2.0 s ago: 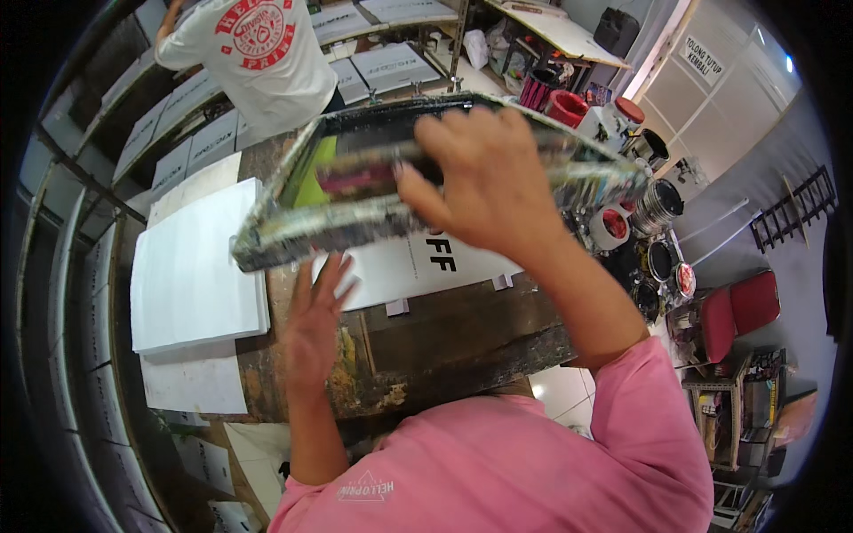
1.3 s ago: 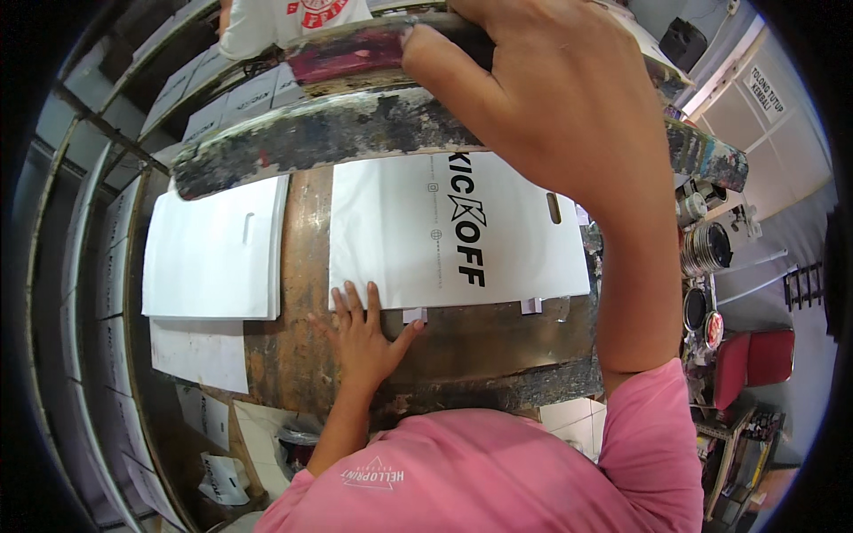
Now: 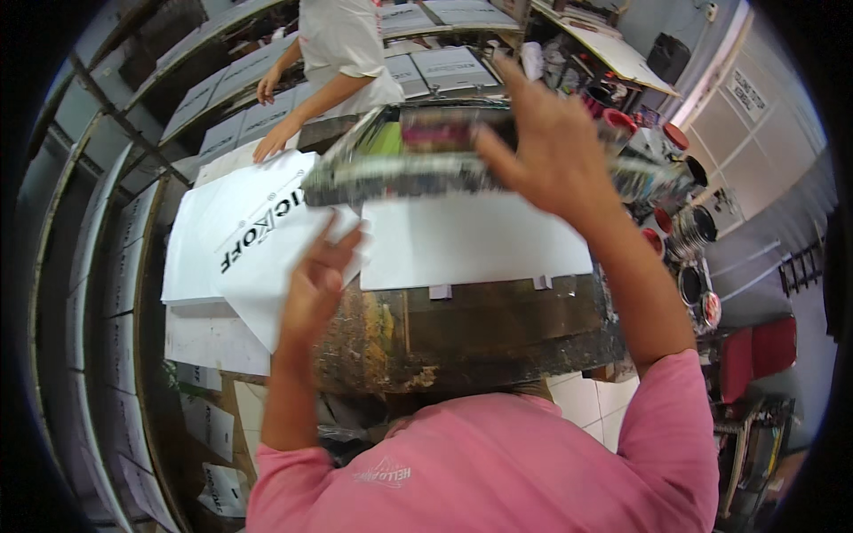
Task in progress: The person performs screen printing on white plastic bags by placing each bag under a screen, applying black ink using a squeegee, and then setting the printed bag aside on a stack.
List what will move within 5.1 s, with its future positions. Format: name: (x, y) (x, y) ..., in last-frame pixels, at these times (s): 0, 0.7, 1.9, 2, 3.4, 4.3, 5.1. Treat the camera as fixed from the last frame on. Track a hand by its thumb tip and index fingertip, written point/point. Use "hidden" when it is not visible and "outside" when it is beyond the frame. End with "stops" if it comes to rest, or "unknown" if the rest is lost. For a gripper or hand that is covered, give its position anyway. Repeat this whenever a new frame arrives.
screen printing frame with green mesh: (480, 149) (475, 217) (490, 204) (491, 201) (518, 105) (474, 104) (478, 207)
wooden squeegee: (500, 133) (481, 270) (500, 274) (504, 275) (527, 71) (497, 64) (495, 294)
white plastic bag: (473, 237) (473, 237) hidden hidden (469, 217) (276, 253) (267, 243)
left hand: (330, 264)/(333, 219) (343, 337)/(397, 333) (330, 338)/(393, 323) (327, 337)/(391, 321) (436, 281)/(396, 256) (179, 269)/(170, 257) (353, 320)/(402, 319)
right hand: (480, 131)/(507, 67) (467, 290)/(465, 264) (475, 283)/(492, 263) (478, 285)/(494, 263) (480, 59)/(503, 58) (481, 61)/(514, 68) (475, 311)/(483, 292)

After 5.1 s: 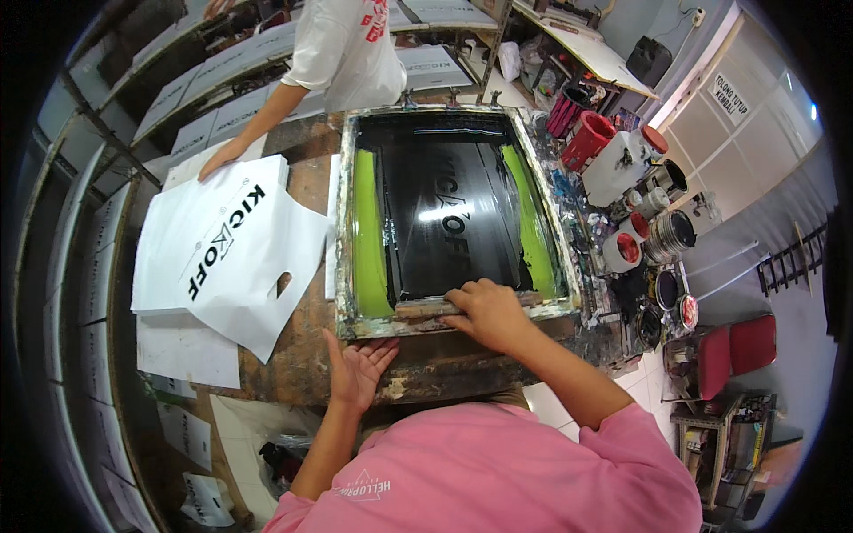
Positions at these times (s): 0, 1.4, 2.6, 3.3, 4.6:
screen printing frame with green mesh: (450, 213) (456, 198) (467, 93) (455, 135) (444, 220)
wooden squeegee: (467, 304) (481, 264) (481, 55) (494, 109) (458, 249)
white plastic bag: (331, 229) hidden (421, 212) (249, 238) (249, 238)
left hand: (320, 330)/(372, 328) (277, 349)/(350, 311) (309, 256)/(291, 231) (266, 253)/(253, 208) (321, 335)/(360, 327)
right hand: (446, 321)/(455, 302) (453, 276)/(468, 249) (441, 26)/(489, 60) (449, 117)/(481, 66) (437, 265)/(444, 245)

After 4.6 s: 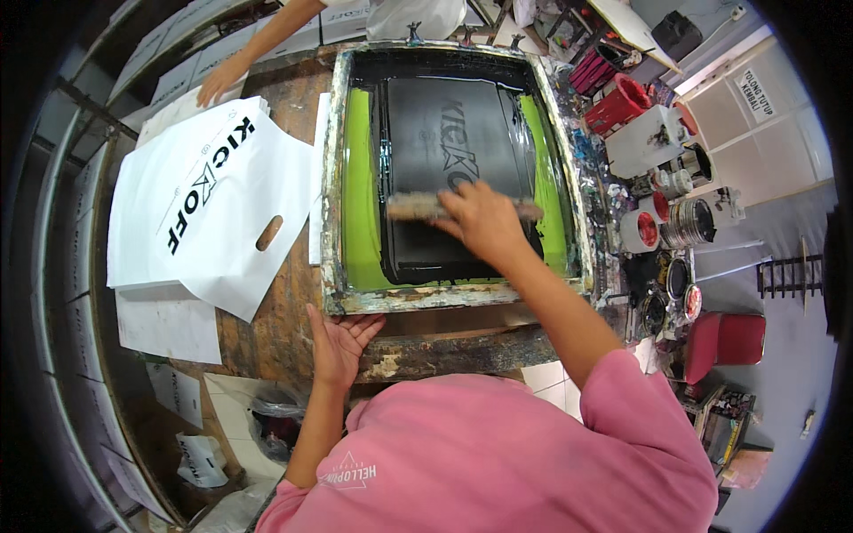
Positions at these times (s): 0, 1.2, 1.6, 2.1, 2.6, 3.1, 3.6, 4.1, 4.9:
screen printing frame with green mesh: (449, 173) (491, 98) (506, 26) (491, 22) (481, 65) (455, 170) (447, 176) (456, 163) (512, 114)
wooden squeegee: (464, 208) (542, 42) outside outside (553, 36) (469, 280) (449, 109) (481, 219) (574, 91)
white plastic bag: (317, 180) (317, 180) (449, 173) (354, 175) (223, 196) stops
left hand: (304, 304)/(348, 290) (403, 283)/(349, 238) (389, 220)/(360, 185) (208, 223)/(196, 200) (227, 207)/(217, 161) (307, 306)/(358, 294) (310, 314)/(354, 303) (314, 306)/(359, 287) (397, 280)/(351, 234)
right hand: (438, 224)/(448, 202) (494, 36)/(540, 26) outside/(562, 8) outside (510, 26)/outside (446, 294)/(450, 263) (418, 119)/(433, 105) (444, 223)/(463, 209) (516, 80)/(559, 82)

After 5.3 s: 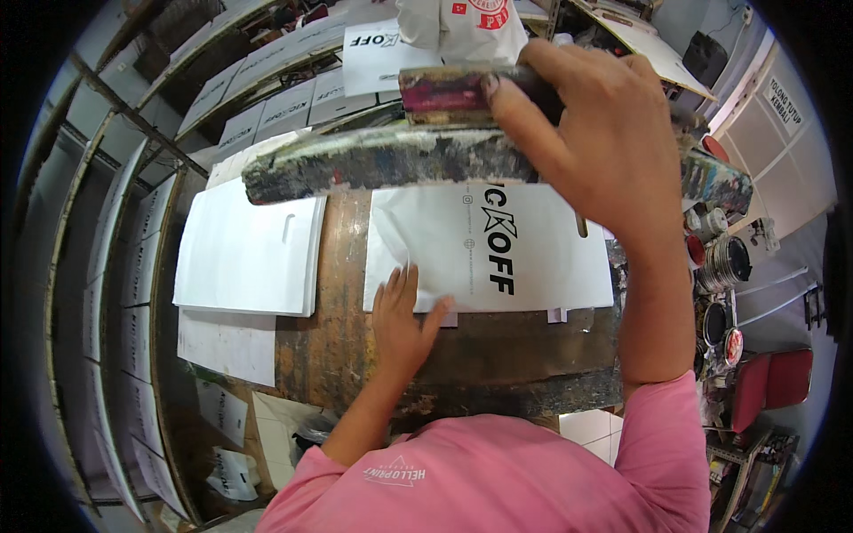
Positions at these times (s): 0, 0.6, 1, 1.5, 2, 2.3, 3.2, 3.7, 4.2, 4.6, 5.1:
screen printing frame with green mesh: (486, 149) (489, 152) (494, 155) (492, 227) (489, 230) (491, 231) (496, 229) (494, 170) (475, 122) (475, 137) (490, 209)
wooden squeegee: (540, 96) (542, 105) (561, 124) (509, 222) (491, 154) (501, 234) (527, 279) (538, 133) (514, 74) (517, 92) (524, 253)
white plastic bag: (486, 247) (383, 264) (288, 246) (288, 246) (288, 246) (288, 246) (288, 246) hidden hidden hidden hidden
white plastic bag: hidden (374, 235) (374, 235) (374, 235) (374, 235) (374, 235) (374, 235) (374, 235) (472, 232) (362, 264) (277, 234)
left hand: (444, 299)/(410, 266) (262, 280)/(249, 256) (236, 246)/(218, 224) (358, 340)/(406, 334) (362, 346)/(402, 341) (365, 343)/(404, 336) (326, 343)/(380, 312) (446, 325)/(398, 286) (363, 271)/(348, 247) (239, 268)/(229, 247) (294, 343)/(358, 289)
right hand: (507, 97)/(538, 69) (509, 100)/(551, 95) (501, 121)/(536, 70) (495, 233)/(488, 211) (464, 163)/(474, 150) (476, 247)/(483, 226) (483, 291)/(508, 269) (478, 134)/(527, 127) (468, 65)/(519, 60) (480, 92)/(524, 79) (486, 266)/(504, 204)

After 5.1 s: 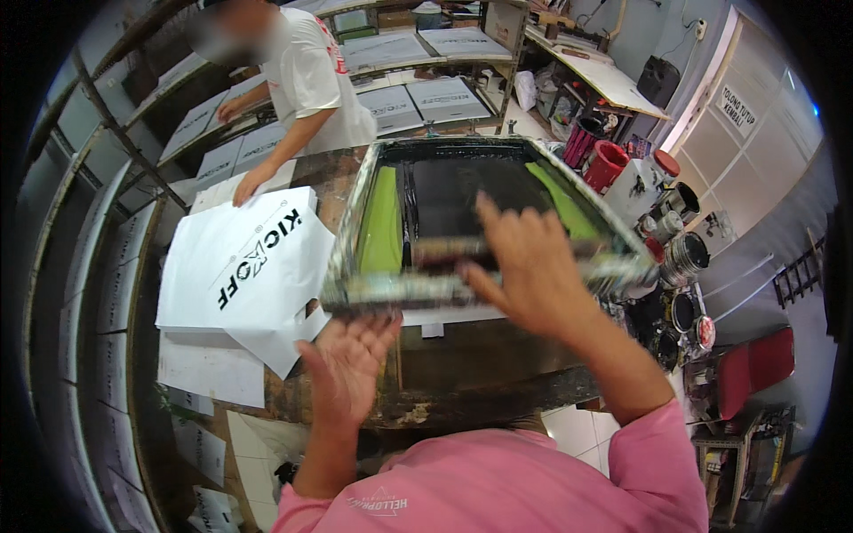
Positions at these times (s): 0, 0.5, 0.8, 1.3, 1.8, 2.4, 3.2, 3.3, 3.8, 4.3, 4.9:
screen printing frame with green mesh: (473, 216) (469, 251) (467, 257) (470, 255) (480, 221) (468, 149) (477, 160) (472, 160) (467, 238) (463, 252) (470, 252)
wooden squeegee: (504, 252) (481, 317) (466, 224) (476, 245) (500, 249) (489, 102) (496, 115) (490, 113) (495, 289) (456, 176) (479, 309)
white plastic bag: (446, 314) (446, 314) (446, 314) (446, 314) (446, 314) (467, 260) (287, 283) (266, 287) (263, 250) stops
left hand: (299, 343)/(355, 297) (348, 367)/(382, 366) (349, 374)/(384, 375) (353, 367)/(381, 362) (302, 367)/(356, 308) (431, 334)/(389, 300) (188, 291)/(179, 265) (187, 281)/(175, 258) (336, 357)/(386, 346) (352, 367)/(385, 364) (350, 358)/(390, 354)
right hand: (472, 266)/(484, 212) (459, 335)/(462, 310) (445, 237)/(452, 220) (445, 253)/(464, 244) (466, 262)/(487, 238) (434, 68)/(496, 102) (451, 109)/(486, 95) (452, 109)/(487, 94) (489, 292)/(478, 273) (437, 184)/(440, 172) (459, 320)/(465, 300)

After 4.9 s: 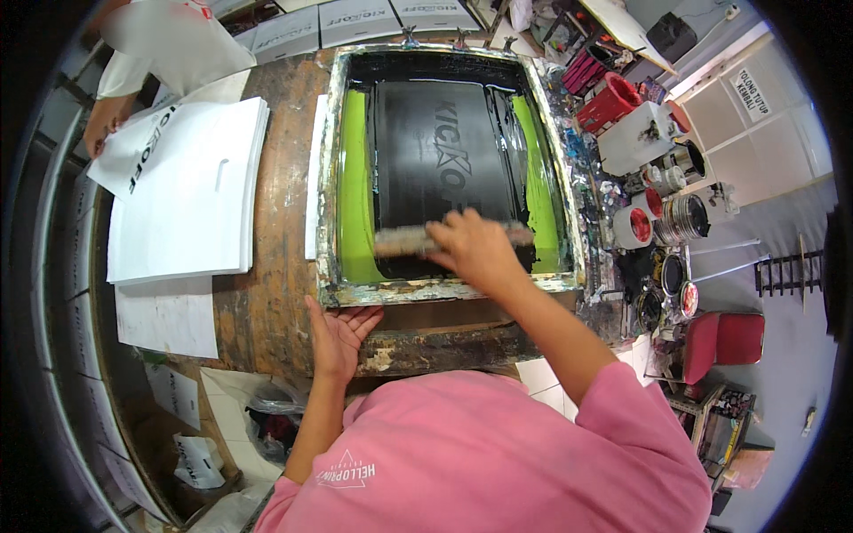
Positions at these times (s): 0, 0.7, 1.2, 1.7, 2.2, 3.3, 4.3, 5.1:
screen printing frame with green mesh: (446, 171) (466, 147) (475, 74) (475, 35) (449, 68) (429, 169) (465, 130) (494, 10)
wooden squeegee: (453, 239) (490, 179) (502, 27) outside (486, 23) (440, 116) (509, 170) outside
white plastic bag: (315, 180) (315, 180) (434, 201) (371, 185) (209, 188) (209, 188) (209, 188) hidden
white plastic bag: hidden hidden hidden (570, 168) (570, 168) (570, 168) (570, 168) (463, 138)
left hand: (303, 296)/(350, 286) (350, 263)/(337, 225) (394, 239)/(349, 204) (242, 223)/(223, 193) (146, 208)/(127, 197) (331, 314)/(371, 303) (288, 305)/(340, 231) (355, 191)/(335, 168)
right hand: (429, 251)/(437, 227) (440, 189)/(479, 170) (460, 19)/(510, 18) outside (477, 27)/outside (425, 124)/(429, 108) (463, 180)/(493, 154) outside

